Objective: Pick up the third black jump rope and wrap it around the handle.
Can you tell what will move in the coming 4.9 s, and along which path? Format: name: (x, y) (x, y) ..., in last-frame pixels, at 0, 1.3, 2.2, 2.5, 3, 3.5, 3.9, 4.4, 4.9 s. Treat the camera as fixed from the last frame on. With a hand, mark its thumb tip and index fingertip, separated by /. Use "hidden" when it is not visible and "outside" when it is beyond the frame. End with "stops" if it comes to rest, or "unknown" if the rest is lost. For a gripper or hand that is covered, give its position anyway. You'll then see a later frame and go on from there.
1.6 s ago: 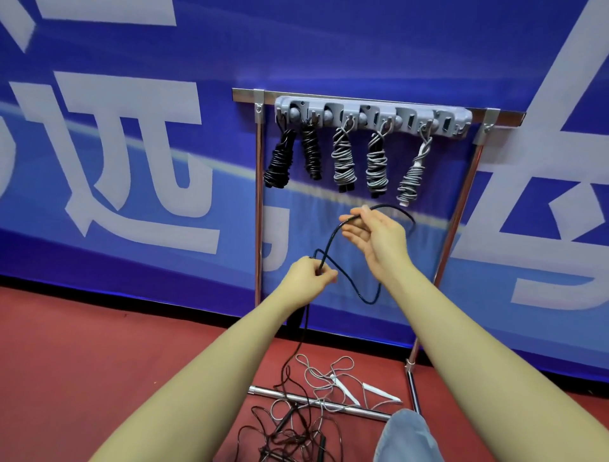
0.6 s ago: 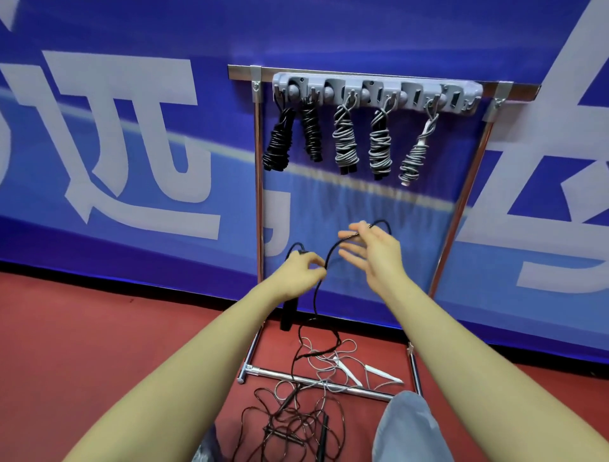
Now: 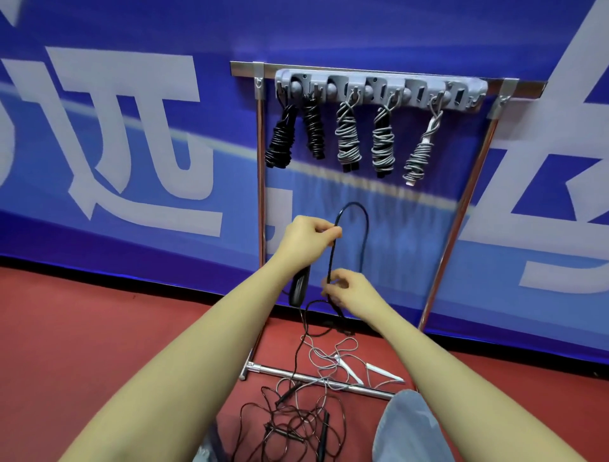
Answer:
black jump rope: (329, 267) (311, 263) (319, 286) (323, 281) (315, 301) (330, 297) (320, 272) (304, 305) (313, 259)
left hand: (337, 226)/(340, 234) (345, 210)/(343, 217) (329, 259)/(329, 266) (336, 237)/(338, 248) (320, 275)/(324, 261) (334, 274)/(332, 280) (329, 218)/(327, 229) (317, 282)/(309, 294) (327, 204)/(329, 215)
right hand: (324, 288)/(322, 287) (321, 259)/(321, 254) (357, 212)/(347, 214) (337, 260)/(333, 257) (355, 233)/(348, 238) (372, 215)/(359, 218) (310, 291)/(303, 298) (348, 219)/(334, 223) (308, 274)/(302, 278)

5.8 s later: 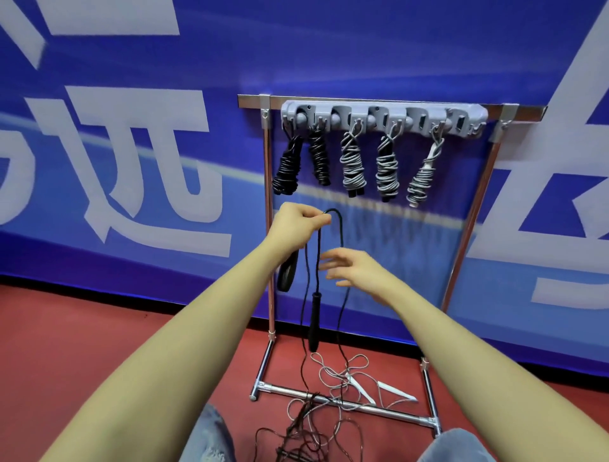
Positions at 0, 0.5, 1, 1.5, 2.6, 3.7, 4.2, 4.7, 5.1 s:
black jump rope: (317, 276) (317, 276) (317, 271) (337, 247) (321, 262) (316, 245) (341, 258) (335, 260) (327, 272)
left hand: (329, 216)/(329, 225) (332, 249)/(310, 185) (316, 228)/(311, 220) (314, 233)/(318, 202) (331, 209)/(320, 224) (299, 206)/(299, 219) (333, 263)/(330, 221) (315, 255)/(312, 250) (297, 267)/(298, 262)
right hand: (328, 271)/(319, 260) (340, 228)/(336, 234) (354, 203)/(350, 205) (331, 215)/(327, 241) (338, 228)/(333, 254) (340, 229)/(337, 253) (364, 229)/(361, 252) (344, 242)/(348, 257) (356, 253)/(346, 257)

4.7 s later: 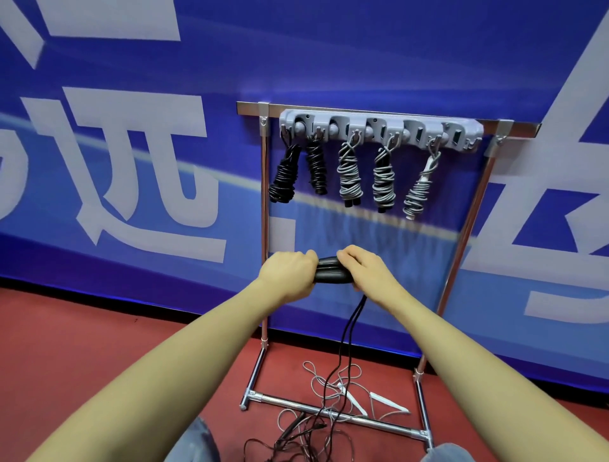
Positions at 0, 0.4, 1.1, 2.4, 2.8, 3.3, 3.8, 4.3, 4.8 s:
black jump rope: (330, 271) (322, 282) (315, 238) (324, 233) (315, 255) (334, 276) (336, 220) (321, 255) (328, 275)
left hand: (310, 266)/(307, 260) (291, 277)/(292, 272) (289, 249)/(287, 244) (296, 247)/(299, 235) (281, 258)/(289, 249) (296, 260)/(315, 257) (315, 233)/(311, 226) (292, 251)/(297, 243) (296, 254)/(317, 254)
right hand: (339, 253)/(343, 269) (351, 264)/(341, 268) (344, 258)/(338, 262) (325, 265)/(333, 283) (343, 258)/(339, 259) (334, 243)/(350, 251) (338, 252)/(344, 268) (342, 246)/(333, 243) (324, 243)/(337, 247)

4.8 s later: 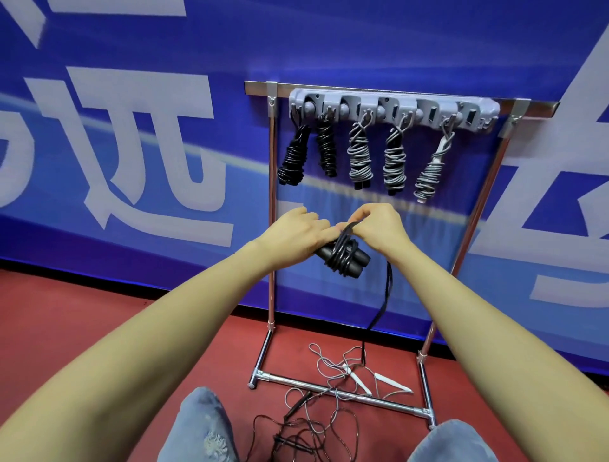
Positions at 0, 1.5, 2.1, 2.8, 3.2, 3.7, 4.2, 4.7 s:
black jump rope: (340, 255) (326, 275) (333, 210) (332, 261) (332, 277) (329, 208) (322, 231) (319, 264)
left hand: (308, 234)/(329, 234) (297, 251)/(295, 260) (326, 227)/(311, 217) (301, 249)/(306, 248) (313, 250)/(321, 254) (331, 237)/(312, 222) (302, 246)/(302, 241) (288, 254)/(291, 253)
right hand: (336, 224)/(349, 228) (330, 240)/(335, 251) (338, 244)/(346, 250) (340, 223)/(341, 222) (324, 245)/(340, 247) (337, 243)/(351, 260) (342, 253)/(341, 257) (338, 246)/(324, 245)

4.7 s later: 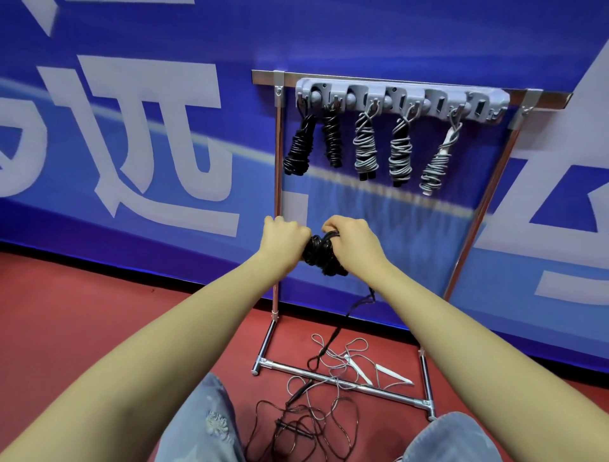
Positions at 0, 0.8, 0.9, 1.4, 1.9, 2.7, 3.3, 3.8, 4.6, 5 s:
black jump rope: (322, 252) (344, 237) (349, 213) (339, 214) (330, 244) (347, 205) (337, 217) (330, 250) (346, 207) (344, 204)
left hand: (292, 242)/(294, 241) (334, 239)/(320, 228) (342, 229)/(325, 211) (311, 228)/(309, 220) (304, 231)/(309, 231) (339, 222)/(322, 212) (308, 225)/(304, 217) (299, 234)/(299, 231) (343, 228)/(331, 216) (323, 220)/(313, 204)
right hand: (341, 235)/(327, 234) (347, 227)/(357, 242) (351, 231)/(355, 240) (342, 257)/(361, 261) (347, 237)/(342, 232) (350, 224)/(353, 235) (338, 259)/(347, 263) (348, 229)/(335, 237) (354, 227)/(358, 236) (340, 235)/(358, 246)

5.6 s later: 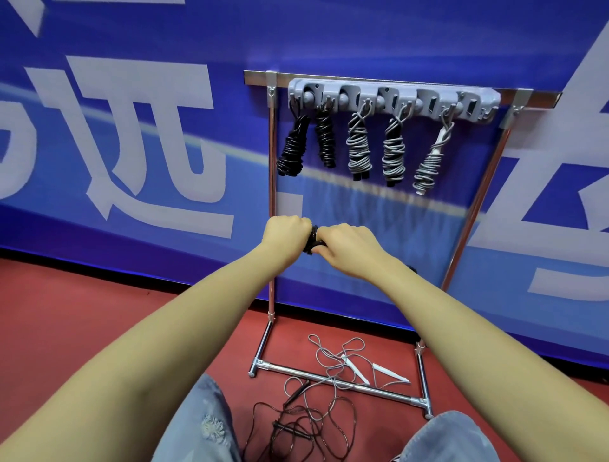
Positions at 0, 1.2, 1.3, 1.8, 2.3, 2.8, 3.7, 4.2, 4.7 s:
black jump rope: (313, 240) (326, 218) (325, 217) (322, 214) (317, 216) (320, 212) (327, 210) (328, 220) (331, 218)
left hand: (294, 234)/(296, 230) (321, 242)/(311, 213) (314, 238)/(307, 210) (326, 233)/(311, 195) (315, 234)/(311, 210) (330, 226)/(317, 203) (332, 229)/(318, 196) (334, 236)/(332, 213) (336, 232)/(329, 202)
right hand: (315, 240)/(321, 239) (328, 215)/(339, 244) (331, 219)/(323, 236) (336, 208)/(325, 211) (327, 225)/(318, 215) (333, 210)/(333, 216) (340, 209)/(340, 217) (342, 222)/(340, 217) (348, 223)/(345, 217)

